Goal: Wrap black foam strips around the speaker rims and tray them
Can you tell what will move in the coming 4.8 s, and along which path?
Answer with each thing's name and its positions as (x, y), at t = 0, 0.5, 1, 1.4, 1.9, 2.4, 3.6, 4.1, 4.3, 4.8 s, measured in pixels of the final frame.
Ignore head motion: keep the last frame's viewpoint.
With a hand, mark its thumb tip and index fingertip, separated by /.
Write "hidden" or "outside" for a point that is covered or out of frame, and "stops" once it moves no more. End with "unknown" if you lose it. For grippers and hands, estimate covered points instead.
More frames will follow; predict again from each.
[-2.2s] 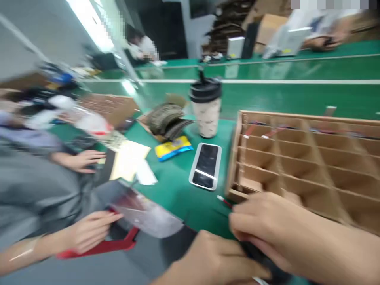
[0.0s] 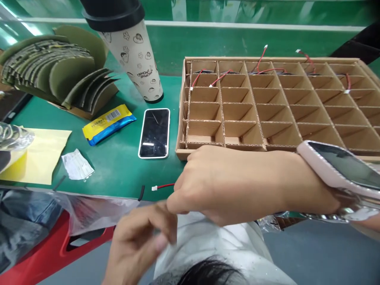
black round speaker with red wire: hidden hidden hidden hidden hidden hidden (195, 204) (204, 189) (206, 184) (206, 184)
right hand: (198, 201)/(198, 210) (193, 194)/(199, 206) (182, 210)/(193, 213) (184, 203)/(187, 208) (187, 197)/(185, 201) (186, 207)/(182, 216) (198, 190)/(188, 198) unknown

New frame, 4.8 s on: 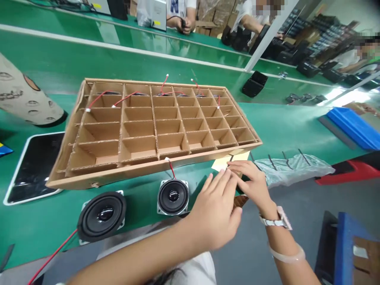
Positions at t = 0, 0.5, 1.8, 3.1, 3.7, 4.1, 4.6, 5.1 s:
black foam strip: (230, 159) (230, 159) (236, 165) (308, 166) (310, 257) (288, 233) (224, 261) (198, 186)
yellow backing sheet: (229, 161) (238, 165) (237, 168) (265, 129) (314, 197) (292, 210) hidden hidden
left hand: (239, 206)/(238, 177) (218, 198)/(225, 180) (216, 196)/(226, 179) (235, 115)/(233, 99) (320, 186)/(311, 186) (275, 187)/(278, 176) (114, 229)/(138, 203) (58, 258)/(63, 252)
right hand: (229, 172)/(227, 169) (228, 187)/(225, 185) (226, 189)/(224, 185) (336, 173)/(298, 169) outside/(298, 218) (359, 237)/(293, 199) (237, 207)/(206, 194) (184, 175)/(185, 183)

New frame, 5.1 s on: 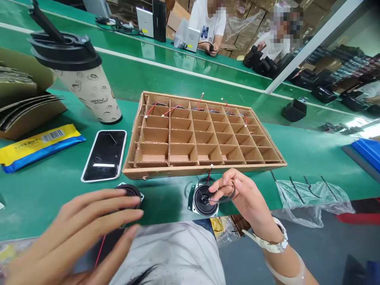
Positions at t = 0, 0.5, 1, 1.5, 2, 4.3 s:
black round speaker with red wire: (205, 199) (205, 199) (205, 199) (205, 199) (209, 201) (217, 201)
black foam strip: (229, 192) (232, 254) (232, 262) (228, 256) (234, 229) (219, 176)
left hand: (141, 224)/(152, 219) (198, 207)/(206, 208) (196, 222)/(197, 198) (208, 214)/(207, 219) (204, 188)/(206, 189) (217, 224)/(224, 179)
right hand: (232, 179)/(225, 187) (256, 233)/(232, 221) (250, 258)/(209, 215) outside/(210, 209) (242, 261)/(226, 197) (241, 151)/(230, 159)

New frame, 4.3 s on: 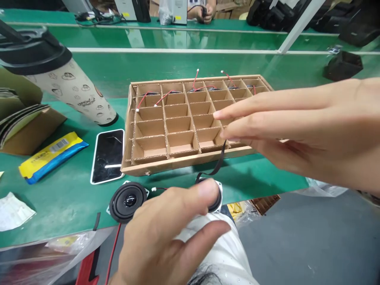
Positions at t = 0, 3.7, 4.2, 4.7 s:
black round speaker with red wire: (214, 197) (209, 210) (205, 201) (204, 198)
black foam strip: (217, 165) hidden (163, 184) (174, 181)
left hand: (220, 219)/(213, 172) (198, 210)/(187, 219) (196, 213)/(191, 207) (195, 210)/(192, 186)

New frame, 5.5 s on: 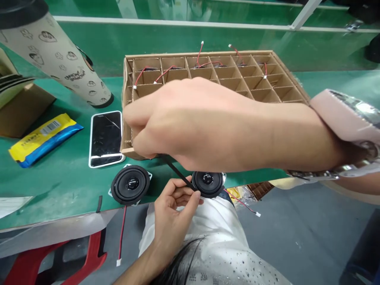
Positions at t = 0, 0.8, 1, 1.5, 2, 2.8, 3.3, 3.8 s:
black round speaker with red wire: (208, 181) (207, 183) (207, 183) (207, 183) (207, 183) (208, 184) (203, 185) (202, 188)
black foam strip: (180, 175) (181, 167) (184, 165) (202, 171) (254, 193) (184, 175) (177, 176) (174, 185)
left hand: (199, 191)/(189, 186) (164, 228)/(179, 229) (179, 233)/(189, 235) (142, 233)/(153, 241) (136, 265)/(153, 252) (196, 192)/(207, 166) (202, 198)/(191, 180) (197, 201)/(194, 176)
right hand: (169, 132)/(127, 140) (189, 137)/(183, 144) (186, 133)/(182, 142) (210, 133)/(204, 142) (338, 162)/(273, 171) (189, 148)/(191, 156) (174, 162)/(153, 179) (145, 169)/(129, 179)

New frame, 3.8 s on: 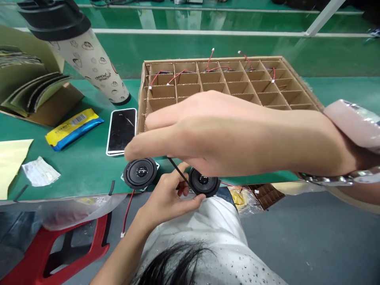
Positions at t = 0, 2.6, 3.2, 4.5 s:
black round speaker with red wire: (204, 180) (202, 176) (207, 191) (204, 188)
black foam strip: (179, 171) (183, 170) (183, 188) hidden
left hand: (199, 193)/(198, 169) (197, 183)/(186, 174) (200, 189)/(194, 195) (198, 194)/(195, 191)
right hand: (159, 141)/(144, 157) (185, 154)/(159, 153) (181, 170)/(179, 180) (194, 170)/(171, 184)

